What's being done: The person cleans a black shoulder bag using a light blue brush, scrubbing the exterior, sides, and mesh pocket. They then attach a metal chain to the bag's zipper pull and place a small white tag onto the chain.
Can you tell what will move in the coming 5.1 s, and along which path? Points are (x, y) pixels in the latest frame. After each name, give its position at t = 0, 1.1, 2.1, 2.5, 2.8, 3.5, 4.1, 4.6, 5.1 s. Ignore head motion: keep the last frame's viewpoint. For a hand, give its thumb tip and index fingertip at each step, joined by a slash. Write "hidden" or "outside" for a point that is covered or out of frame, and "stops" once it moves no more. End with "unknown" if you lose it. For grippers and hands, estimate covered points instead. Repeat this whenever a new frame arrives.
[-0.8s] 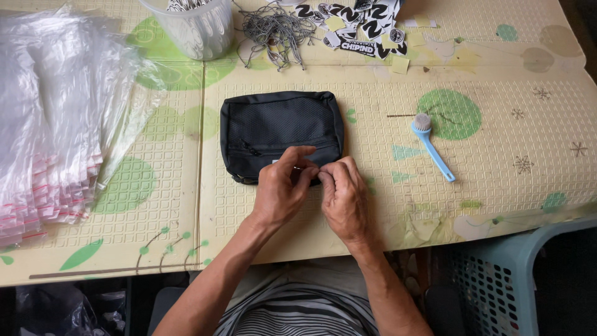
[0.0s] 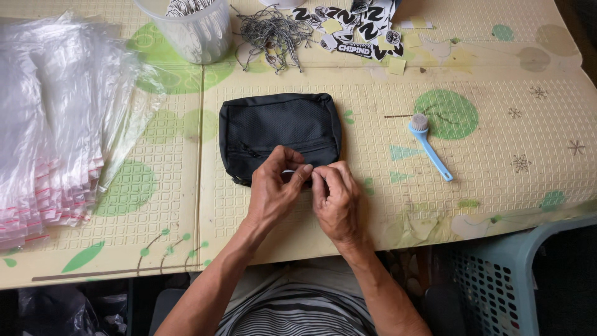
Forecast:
small white die-cut tag: hidden hidden hidden hidden outside outside (302, 149) (306, 150) (317, 153)
thin grey tag chain: (310, 170) hidden (320, 165) (319, 165) (318, 164) (318, 163) (325, 163) (331, 163) (326, 158)
left hand: (306, 167)/(301, 162) (301, 163)/(298, 152) outside outside outside outside (299, 153)/(302, 143) (305, 161)/(312, 158) (314, 155)/(314, 155)
right hand: (317, 171)/(314, 173) (315, 163)/(314, 167) (314, 165)/(315, 165) (314, 165)/(315, 164) (314, 164)/(315, 163) (316, 162)/(318, 164) (324, 158)/(325, 162) stops

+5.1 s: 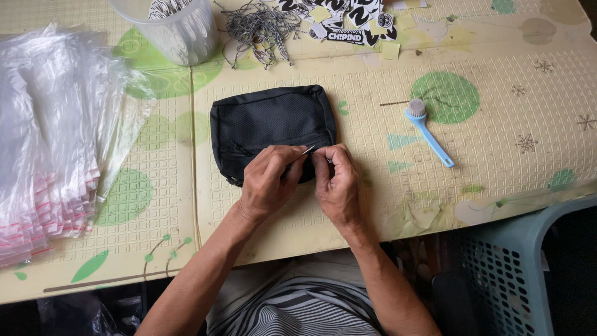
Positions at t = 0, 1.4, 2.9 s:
small white die-cut tag: (306, 151) (307, 158) (313, 170)
left hand: (303, 154)/(302, 154) (306, 156)/(306, 152) (311, 171)/(314, 167)
right hand: (318, 153)/(316, 158) (314, 155)/(315, 160) (322, 165)/(319, 163)

